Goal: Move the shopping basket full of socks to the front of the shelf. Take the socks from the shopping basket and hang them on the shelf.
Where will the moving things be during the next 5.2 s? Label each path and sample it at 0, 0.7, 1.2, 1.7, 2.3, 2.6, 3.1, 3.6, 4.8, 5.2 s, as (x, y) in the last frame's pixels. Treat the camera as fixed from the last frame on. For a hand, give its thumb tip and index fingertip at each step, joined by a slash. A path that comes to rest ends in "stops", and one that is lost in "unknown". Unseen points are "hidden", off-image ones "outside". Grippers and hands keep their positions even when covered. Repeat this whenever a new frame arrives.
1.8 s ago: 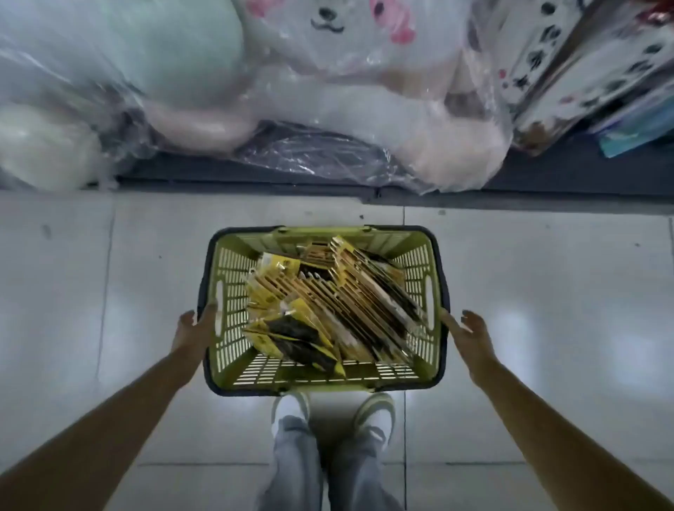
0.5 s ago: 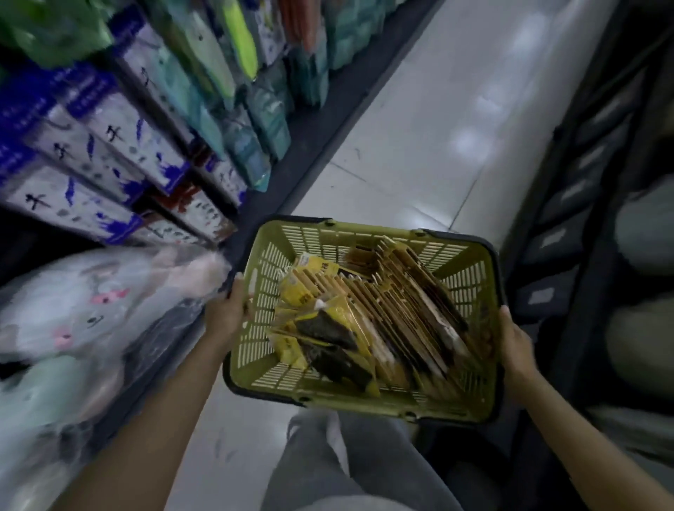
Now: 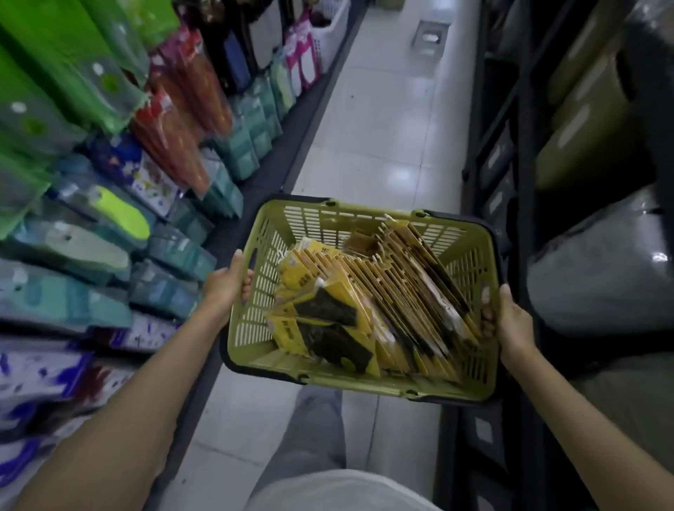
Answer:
green shopping basket: (363, 300) (416, 82) outside outside outside outside outside outside (384, 3) (384, 3)
left hand: (242, 250)/(254, 277) (339, 39)/(344, 60) outside outside outside outside outside outside (369, 13)/(375, 18) outside
right hand: (501, 285)/(481, 306) (513, 84)/(497, 97) outside outside outside outside outside outside outside outside

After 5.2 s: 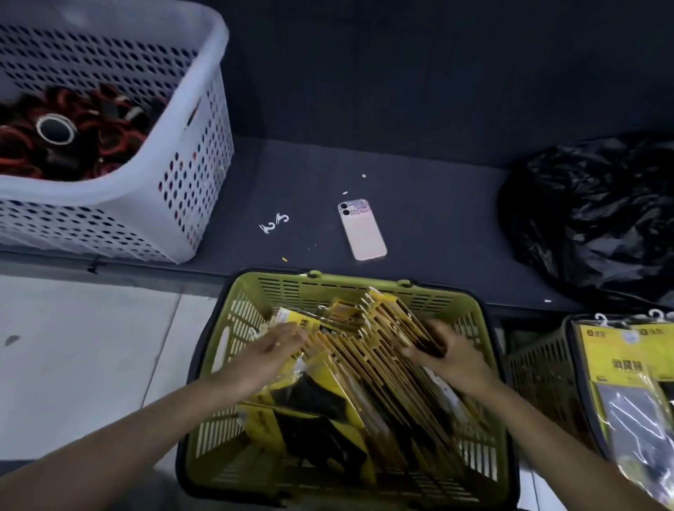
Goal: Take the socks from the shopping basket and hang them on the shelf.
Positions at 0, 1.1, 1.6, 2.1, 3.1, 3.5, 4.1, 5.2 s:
white socks in yellow pack: hidden (331, 356) (25, 141) outside outside outside outside outside
left hand: (305, 330)/(304, 315) (307, 334)/(302, 312) outside unknown
right hand: (403, 352)/(410, 322) (355, 320)/(370, 348) (356, 34)/(333, 19) unknown

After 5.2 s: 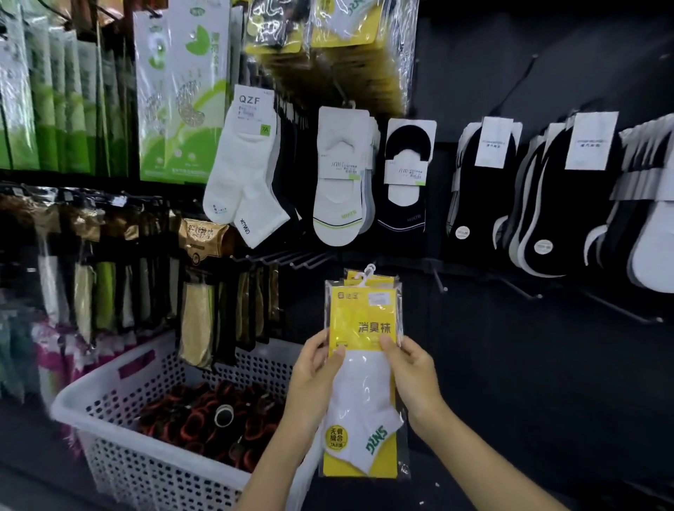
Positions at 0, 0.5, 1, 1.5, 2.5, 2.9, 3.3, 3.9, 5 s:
white socks in yellow pack: (363, 381) (365, 357) (369, 324) (363, 325) (363, 325) (363, 325) (363, 325) hidden hidden
gray socks in yellow pack: hidden hidden hidden hidden outside outside (466, 409) (376, 361) (372, 314)
gray socks in yellow pack: hidden hidden hidden hidden outside outside (425, 464) (295, 359) (348, 385)
left hand: (346, 350)/(343, 332) (348, 336)/(347, 318) (363, 362)/(351, 343) outside outside outside (402, 410)/(401, 396) (279, 336)/(279, 327) (323, 353)/(319, 347)
right hand: (381, 337)/(372, 340) (380, 320)/(377, 338) (426, 392)/(422, 390) outside outside outside (442, 384)/(434, 372) (389, 314)/(379, 322) (361, 344)/(359, 358)

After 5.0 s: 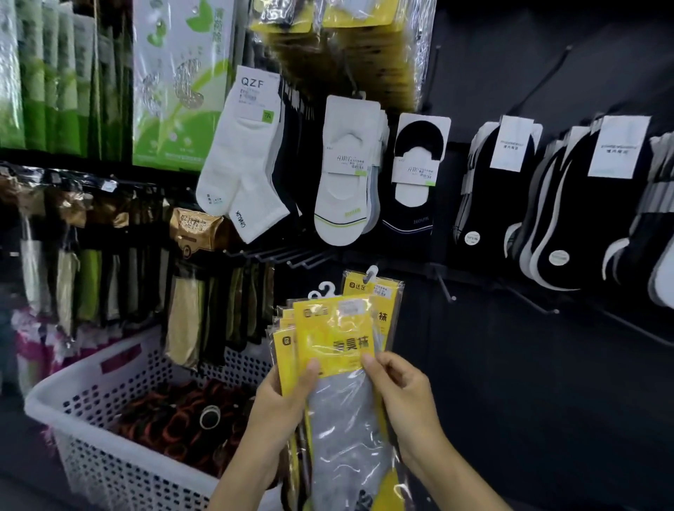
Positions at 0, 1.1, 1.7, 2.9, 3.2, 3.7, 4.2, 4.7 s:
gray socks in yellow pack: (345, 406) (368, 320) (368, 320) hidden hidden hidden hidden hidden
black socks in yellow pack: (286, 390) (290, 412) (365, 434) (367, 331) (371, 325) (371, 325) hidden hidden
gray socks in yellow pack: hidden hidden (302, 428) (277, 416) (308, 430) (346, 432) (370, 372) (369, 336)
black socks in yellow pack: hidden hidden hidden hidden hidden (302, 424) (271, 414) (281, 414)
black socks in yellow pack: hidden hidden hidden hidden hidden (309, 314) (253, 310) (267, 313)
left hand: (318, 363)/(314, 354) (262, 354)/(274, 358) (314, 364)/(320, 360) (255, 350)/(257, 349) (291, 354)/(299, 347) (298, 355)/(312, 361) (244, 348)/(252, 349) (256, 351)/(271, 348)
right hand: (361, 354)/(357, 369) (400, 345)/(408, 347) (366, 372)/(361, 366) (399, 331)/(406, 334) (347, 360)/(343, 360) (365, 368)/(360, 372) (387, 314)/(383, 317) (397, 323)/(409, 322)

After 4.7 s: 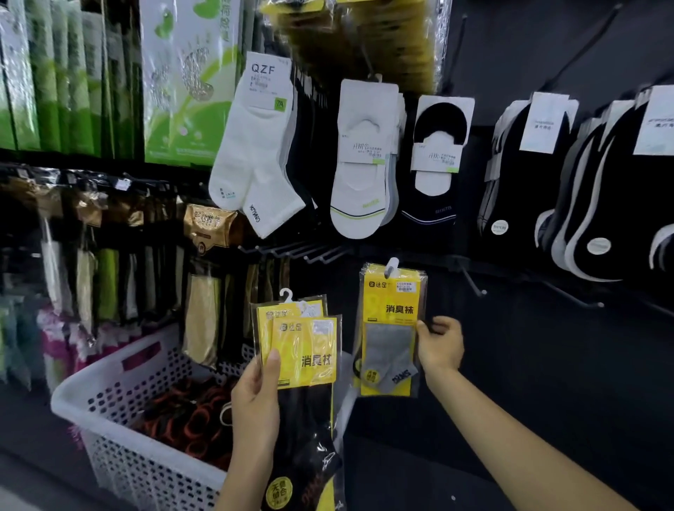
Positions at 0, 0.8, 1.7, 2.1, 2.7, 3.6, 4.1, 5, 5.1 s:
gray socks in yellow pack: (390, 333) (391, 298) hidden hidden hidden hidden hidden hidden hidden
black socks in yellow pack: (303, 416) (375, 415) (386, 338) (393, 323) hidden hidden hidden hidden hidden
black socks in yellow pack: (284, 311) (313, 385) (306, 396) (338, 401) (384, 378) (387, 320) (383, 304) stops
left hand: (275, 350)/(290, 348) (291, 347)/(303, 342) (284, 345)/(290, 343) (317, 352)/(334, 350) (362, 334)/(352, 312) (381, 311)/(369, 296) outside outside outside
right hand: (420, 319)/(431, 318) (402, 347)/(393, 343) (412, 321)/(419, 326) (375, 341)/(366, 343) (405, 319)/(399, 327) (424, 322)/(422, 324) outside outside outside

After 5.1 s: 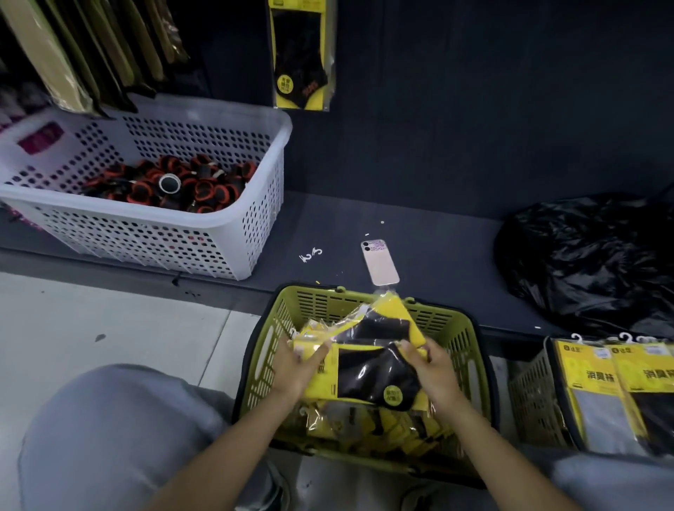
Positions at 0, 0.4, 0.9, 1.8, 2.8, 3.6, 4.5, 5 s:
black socks in yellow pack: (360, 376) (370, 299) (316, 269) (222, 41) outside outside hidden hidden
black socks in yellow pack: hidden hidden hidden (185, 59) (134, 62) (250, 108) (286, 49) outside
white socks in yellow pack: hidden hidden hidden (160, 50) (62, 33) (183, 101) (153, 91) (237, 115)
black socks in yellow pack: hidden hidden hidden outside outside outside outside (177, 33)
left hand: (330, 342)/(285, 329) (343, 278)/(326, 282) (324, 251)/(320, 244) (210, 62)/(233, 63) (105, 17)/(123, 28) (153, 29)/(189, 57) (100, 26)/(100, 17) (208, 48)/(193, 35)
right hand: (401, 343)/(396, 340) (435, 297)/(433, 299) (391, 274)/(439, 246) (294, 68)/(286, 62) (329, 38)/(342, 51) (272, 65)/(278, 84) (311, 13)/(325, 31) (238, 48)/(242, 51)

